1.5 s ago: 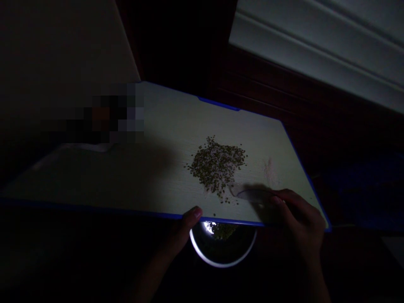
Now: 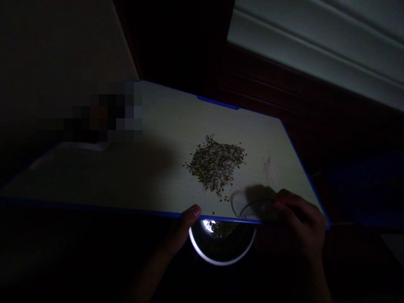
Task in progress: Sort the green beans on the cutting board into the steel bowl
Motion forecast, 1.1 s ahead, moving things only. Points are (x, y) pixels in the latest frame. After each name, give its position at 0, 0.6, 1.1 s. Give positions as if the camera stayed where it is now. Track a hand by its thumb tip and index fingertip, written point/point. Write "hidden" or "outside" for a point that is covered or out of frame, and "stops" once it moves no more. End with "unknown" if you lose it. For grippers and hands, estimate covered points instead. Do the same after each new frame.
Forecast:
right hand: (273, 205)/(272, 207) (279, 200)/(278, 204) (273, 203)/(271, 206)

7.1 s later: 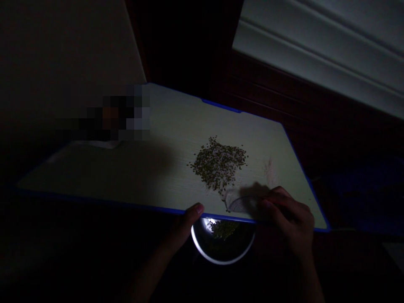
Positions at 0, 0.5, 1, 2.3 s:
right hand: (262, 204)/(262, 208) (262, 204)/(262, 207) (262, 207)/(261, 210) (258, 205)/(253, 204)

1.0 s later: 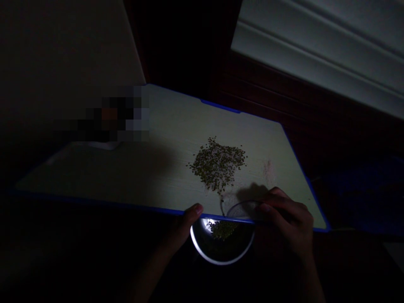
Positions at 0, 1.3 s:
right hand: (261, 207)/(260, 210) (257, 204)/(252, 204)

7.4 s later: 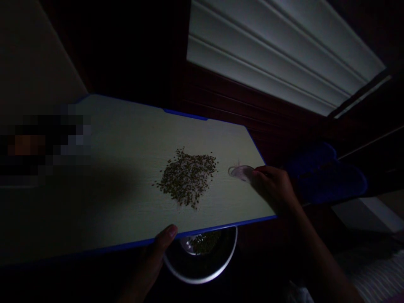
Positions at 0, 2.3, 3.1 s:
clear plastic protractor: (242, 173) (231, 150) (213, 144)
right hand: (255, 173)/(253, 176) (240, 151)/(241, 153) (224, 144)/(224, 145)

